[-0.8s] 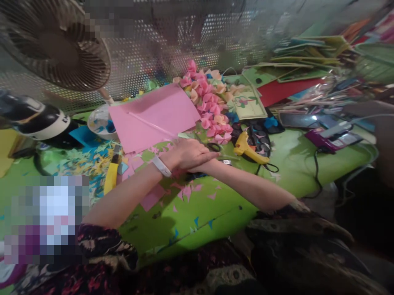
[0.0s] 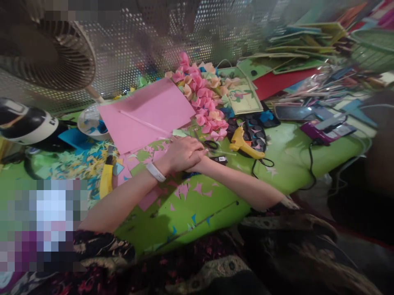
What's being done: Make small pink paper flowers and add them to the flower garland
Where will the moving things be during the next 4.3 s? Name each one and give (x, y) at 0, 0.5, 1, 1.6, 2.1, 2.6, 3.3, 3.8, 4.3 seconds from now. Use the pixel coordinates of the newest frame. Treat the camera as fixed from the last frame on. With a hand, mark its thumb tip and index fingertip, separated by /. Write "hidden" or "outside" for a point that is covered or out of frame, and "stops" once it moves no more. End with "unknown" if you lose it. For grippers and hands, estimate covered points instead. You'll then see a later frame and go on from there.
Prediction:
small pink paper flower: hidden (176, 160) (177, 165) (176, 162) (169, 163) (166, 164) stops
black stapler: (215, 161) (201, 165) (200, 165) (204, 162) (206, 175) stops
left hand: (206, 152)/(204, 153) (172, 154)/(174, 155) (190, 171)/(182, 164) (177, 168)/(172, 168) (170, 166)/(168, 167) (166, 164)/(167, 163) (166, 164)/(166, 161) (166, 165)/(166, 162) (170, 167)/(167, 165)

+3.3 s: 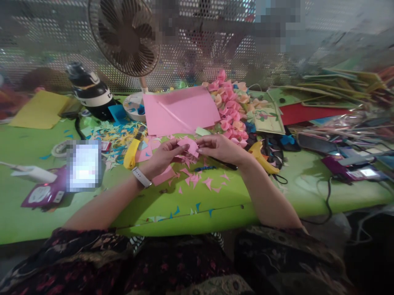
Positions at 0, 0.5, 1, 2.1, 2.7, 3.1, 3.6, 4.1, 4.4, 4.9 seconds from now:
left hand: (191, 146)/(189, 146) (191, 146)/(189, 147) (193, 149)/(189, 150) (195, 160)/(192, 159) (191, 152)/(189, 151) (185, 145)/(183, 136) (184, 145)/(185, 141) stops
right hand: (196, 152)/(188, 147) (196, 152)/(188, 150) (195, 153)/(188, 151) (193, 157)/(187, 149) (190, 153)/(187, 145) (188, 148)/(186, 134) (190, 144)/(191, 125) (192, 143)/(192, 128) stops

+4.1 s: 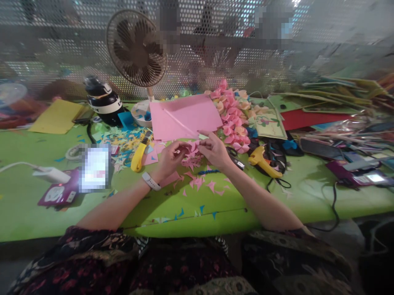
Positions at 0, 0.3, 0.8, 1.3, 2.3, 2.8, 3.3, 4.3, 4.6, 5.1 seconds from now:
right hand: (196, 147)/(196, 133) (196, 146)/(196, 134) (193, 146)/(195, 134) (192, 144)/(194, 135) (194, 143)/(194, 135) (196, 144)/(194, 136) (195, 144)/(194, 136) (196, 146)/(194, 136) (195, 150)/(193, 136) (197, 147)/(192, 146)

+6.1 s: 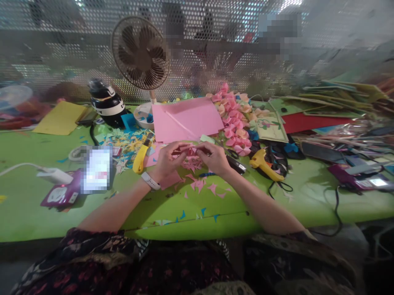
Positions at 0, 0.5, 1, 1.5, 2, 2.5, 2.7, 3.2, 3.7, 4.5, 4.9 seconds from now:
left hand: (187, 152)/(191, 145) (185, 154)/(192, 147) (185, 154)/(191, 147) (188, 152)/(191, 148) (190, 153)/(194, 150) (188, 149)/(190, 146) (188, 150)/(191, 148) (189, 150)/(191, 143) (184, 144)/(186, 139) (189, 149)/(191, 145) (186, 148)/(188, 147)
right hand: (196, 151)/(193, 151) (197, 151)/(194, 150) (196, 151)/(194, 151) (196, 153)/(192, 149) (197, 152)/(189, 149) (201, 148)/(193, 138) (195, 148)/(193, 149) (195, 148)/(197, 146) stops

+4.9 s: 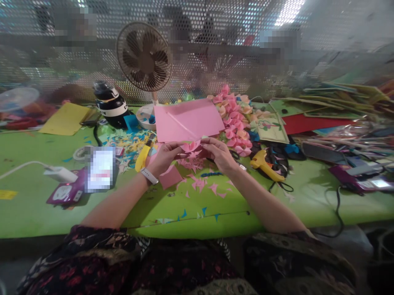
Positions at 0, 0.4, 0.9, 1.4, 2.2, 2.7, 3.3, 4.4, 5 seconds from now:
left hand: (188, 148)/(189, 147) (188, 148)/(188, 147) (190, 149)/(189, 148) (190, 150)/(189, 149) (191, 157)/(192, 156) (189, 155)/(190, 159) (190, 156)/(189, 161) (194, 163)/(194, 136) (192, 151)/(192, 142)
right hand: (201, 145)/(199, 143) (201, 146)/(199, 144) (200, 149)/(197, 146) (200, 152)/(192, 146) (200, 153)/(193, 154) (199, 154)/(194, 155) (196, 157)/(192, 158) (197, 149)/(182, 144) (197, 152)/(190, 147)

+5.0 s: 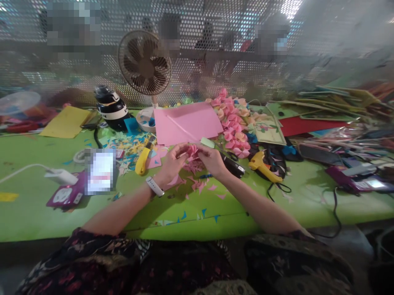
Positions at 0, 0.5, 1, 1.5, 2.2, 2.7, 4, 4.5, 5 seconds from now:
small pink paper flower: (193, 151) (191, 152) (192, 153) (192, 152) (192, 151) (192, 150) (202, 137) (198, 145) (198, 145)
left hand: (192, 153)/(191, 144) (187, 155)/(190, 150) (190, 154)/(190, 151) (190, 152)/(188, 154) (189, 153)/(186, 156) (188, 152)/(187, 151) (182, 160)/(184, 156) unknown
right hand: (197, 154)/(189, 150) (197, 156)/(193, 151) (196, 155)/(195, 150) (196, 155)/(193, 153) (196, 156)/(194, 160) (198, 152)/(193, 153) (208, 142)/(206, 143) (205, 145)/(202, 145) (203, 147)/(199, 144)

